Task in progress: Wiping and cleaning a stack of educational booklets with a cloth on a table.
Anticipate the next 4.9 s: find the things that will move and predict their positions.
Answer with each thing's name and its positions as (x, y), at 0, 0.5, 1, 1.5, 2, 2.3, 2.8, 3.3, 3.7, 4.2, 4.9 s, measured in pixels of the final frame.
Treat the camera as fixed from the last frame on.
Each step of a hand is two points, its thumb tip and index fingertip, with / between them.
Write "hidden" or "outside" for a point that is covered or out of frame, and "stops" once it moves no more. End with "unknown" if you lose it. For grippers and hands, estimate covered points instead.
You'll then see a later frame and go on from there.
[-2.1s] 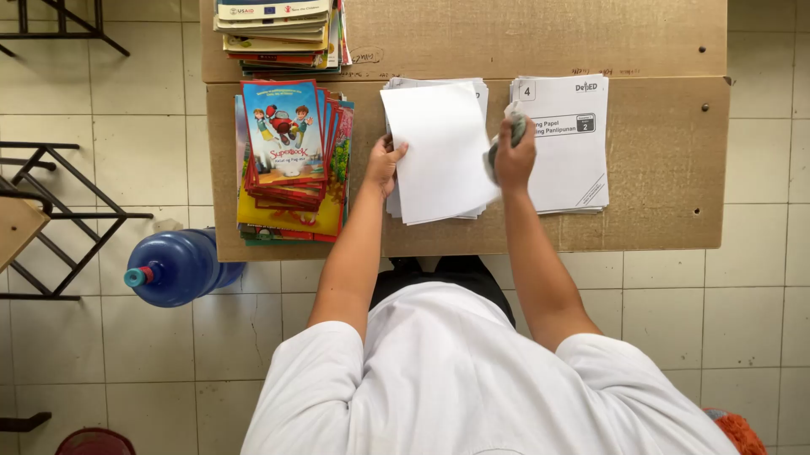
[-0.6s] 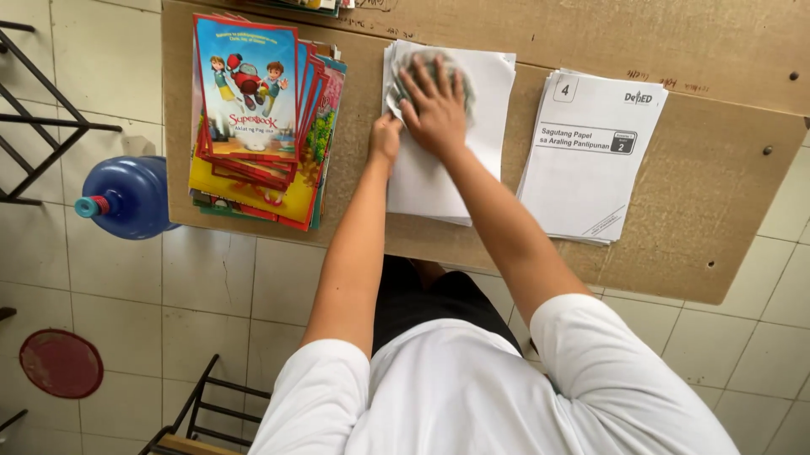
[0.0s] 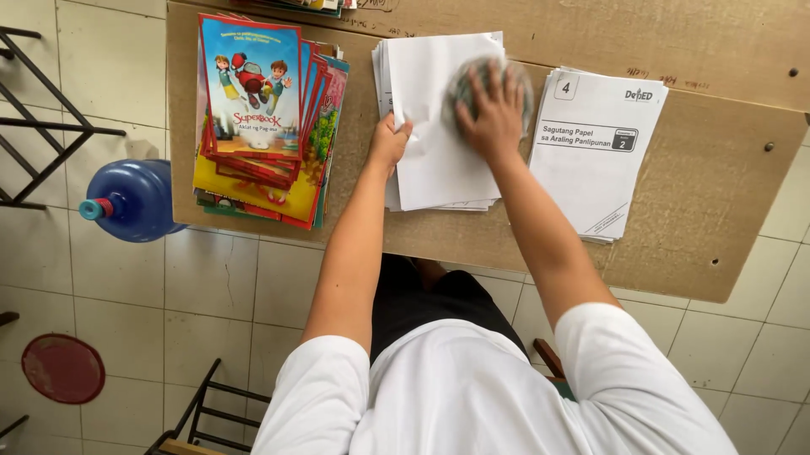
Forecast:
green and white cloth: (486, 96) (478, 74) (481, 117) (487, 104) (491, 173) (492, 199) (571, 236) (493, 208) (436, 245) (434, 269) (559, 180)
white DepEd answer booklet: (443, 121) (433, 125) (441, 130) (442, 137) (462, 146) (494, 198) (488, 223) (500, 206) (481, 182) (463, 187) (458, 222)
left hand: (410, 123)/(412, 118) (395, 109)/(409, 113) (406, 119)/(405, 123) (410, 126)/(410, 132) (421, 142)/(422, 138) (494, 229)/(494, 182) (444, 205)/(437, 165) (461, 226)/(474, 208) (409, 266)/(393, 208) (408, 198)/(473, 188) (394, 240)/(416, 213)
right hand: (458, 103)/(471, 66) (445, 76)/(468, 38) (454, 120)/(470, 86) (455, 106)/(474, 74) (479, 184)/(485, 159) (484, 210)/(497, 163) (539, 240)/(569, 201) (443, 230)/(470, 197) (459, 235)/(479, 183) (416, 324)/(392, 268) (487, 209)/(515, 173)

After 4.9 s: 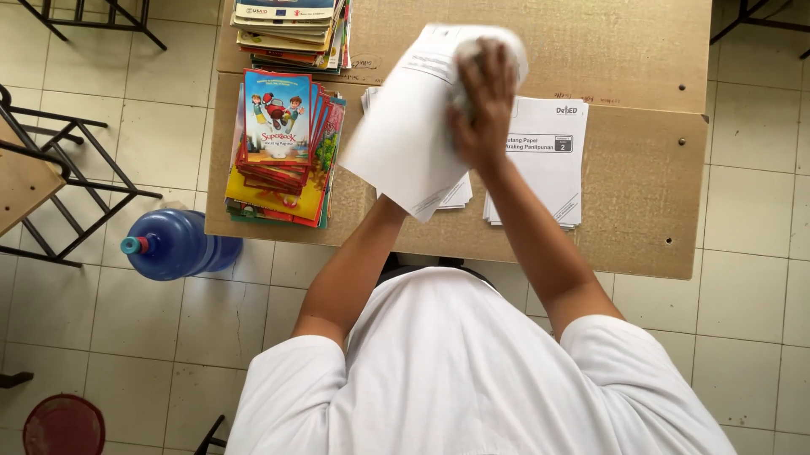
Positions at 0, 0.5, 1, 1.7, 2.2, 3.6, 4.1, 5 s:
green and white cloth: (486, 66) (477, 74) (480, 89) (527, 107) (616, 124) (488, 155) (464, 154) (402, 100)
white DepEd answer booklet: (424, 116) (431, 150) (444, 142) (475, 110) (544, 140) (550, 154) stops
left hand: (380, 158)/(393, 114) (404, 172)/(397, 141) (450, 126)/(437, 103) (469, 115)/(505, 89) (510, 126)/(513, 120) (407, 161)/(392, 152) (395, 158)/(392, 151) (389, 121)/(383, 111)
right hand: (443, 105)/(455, 65) (456, 92)/(476, 49) (458, 107)/(476, 62) (509, 109)/(545, 90) (602, 129)/(622, 109) (488, 168)/(490, 140) (462, 165)/(470, 146) (393, 110)/(399, 85)

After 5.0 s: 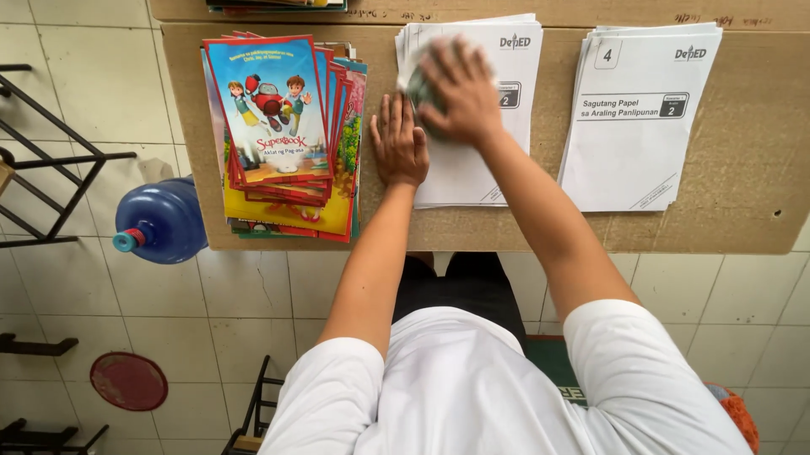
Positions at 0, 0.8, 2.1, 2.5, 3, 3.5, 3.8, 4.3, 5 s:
green and white cloth: (437, 81) (454, 145) (466, 139) (461, 125) (478, 163) (476, 164) (479, 164) (472, 166) (481, 140)
white DepEd answer booklet: (468, 116) (468, 116) (468, 116) (468, 116) (468, 116) (468, 116) (468, 116) (471, 130) (471, 141)
left hand: (420, 131)/(407, 96) (425, 130)/(407, 96) (425, 124)/(410, 93) (426, 128)/(407, 99) (429, 133)/(413, 111) (434, 133)/(415, 111) (431, 122)/(412, 117) (416, 128)/(412, 132) (419, 142)/(424, 130)
right hand: (423, 102)/(431, 53) (419, 161)/(417, 127) (454, 146)/(442, 123) (439, 147)/(446, 109) (475, 177)/(466, 149) (475, 176)/(467, 150) (474, 178)/(467, 152) (474, 176)/(465, 152) (470, 117)/(491, 68)

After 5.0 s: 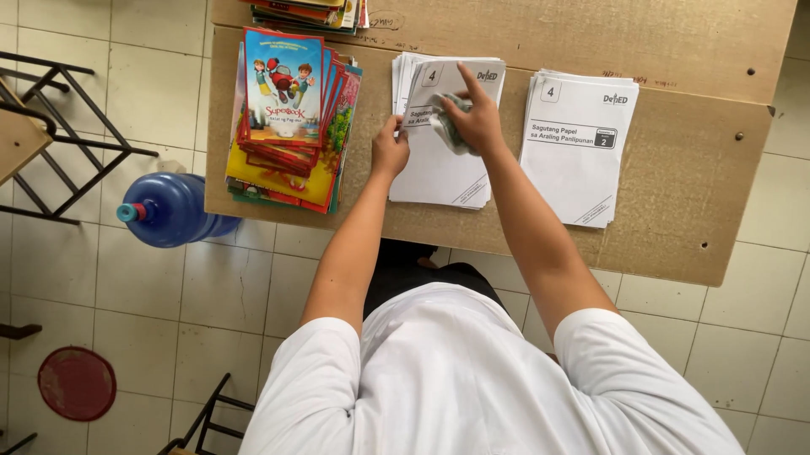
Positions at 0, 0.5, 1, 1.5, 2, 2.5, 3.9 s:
green and white cloth: (451, 124) (444, 115) (455, 131) (522, 153) (489, 115) (467, 92) (423, 45)
white DepEd answer booklet: (444, 133) (447, 136) (449, 138) (448, 136) (449, 123) (442, 108) (444, 105)
left hand: (403, 134)/(407, 125) (401, 140)/(409, 128) (395, 124)/(403, 116) (396, 107)/(404, 92) (404, 119)/(405, 112) (400, 117)/(395, 108) (399, 115)/(396, 113)
right hand: (442, 102)/(458, 66) (437, 91)/(440, 63) (448, 94)/(455, 90) (492, 131)/(498, 112) (494, 99)/(497, 94) (443, 110)/(446, 82) (407, 60)/(414, 27)

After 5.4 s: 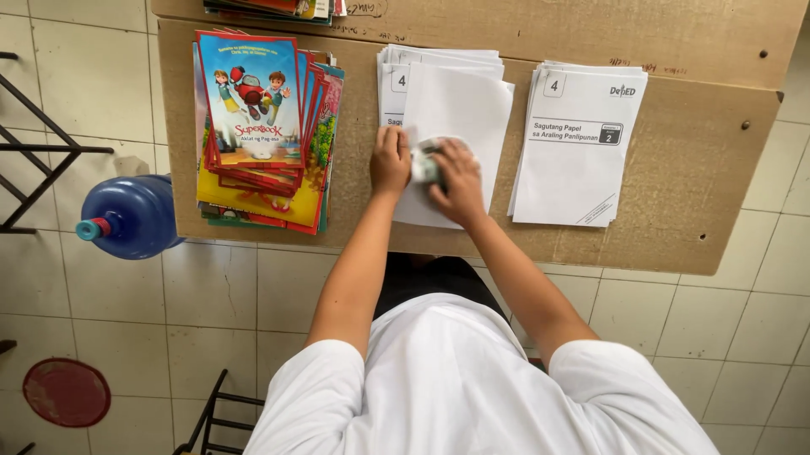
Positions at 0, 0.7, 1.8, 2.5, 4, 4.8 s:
green and white cloth: (434, 163) (467, 66) (445, 161) (469, 167) (408, 89) (493, 83)
white DepEd answer booklet: (453, 145) (444, 141) (446, 134) (451, 138) (452, 117) (454, 114)
left hand: (400, 132)/(401, 136) (394, 136)/(391, 122) (398, 132)/(389, 110) (410, 133)/(395, 112) (403, 127)/(407, 131) (408, 122)/(410, 135)
right hand: (430, 184)/(431, 156) (441, 84)/(450, 49) (431, 183)/(427, 147) (469, 186)/(471, 164) (412, 99)/(409, 68) (462, 95)/(484, 59)

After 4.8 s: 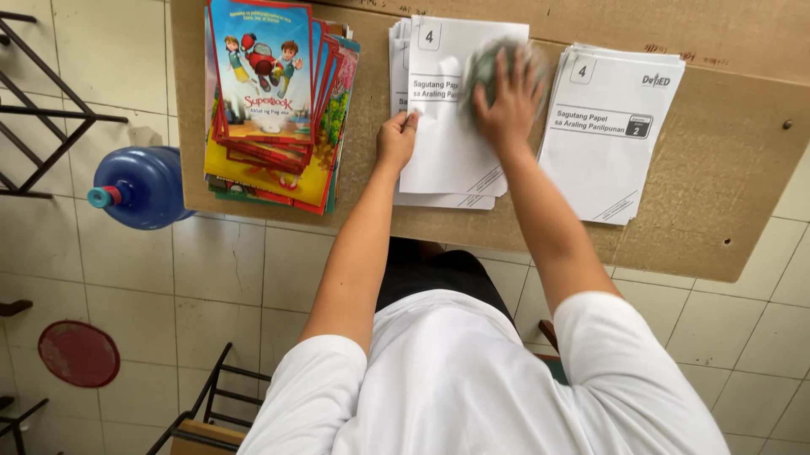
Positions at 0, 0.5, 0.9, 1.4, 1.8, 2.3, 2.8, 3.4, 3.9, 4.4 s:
green and white cloth: (502, 78) (442, 166) (506, 156) (629, 189) (633, 190) (582, 200) (483, 143) (427, 165) (425, 87) (443, 47)
white DepEd answer booklet: (462, 109) (450, 114) (464, 121) (567, 152) (576, 160) (589, 146) stops
left hand: (415, 115)/(417, 128) (407, 124)/(408, 126) (414, 143)/(413, 117) (518, 167)/(520, 146) (528, 167)/(522, 146) (487, 159)/(488, 143) (406, 161)/(397, 135) (401, 138)/(394, 109) (402, 139)/(386, 103) (402, 140)/(390, 104)
right hand: (471, 90)/(495, 53) (423, 185)/(430, 151) (497, 150)/(516, 150) (613, 199)/(629, 192) (621, 204)/(632, 194) (574, 208)/(589, 197) (477, 157)/(490, 141) (422, 187)/(430, 152) (404, 111)/(413, 68) (421, 63)/(433, 22)

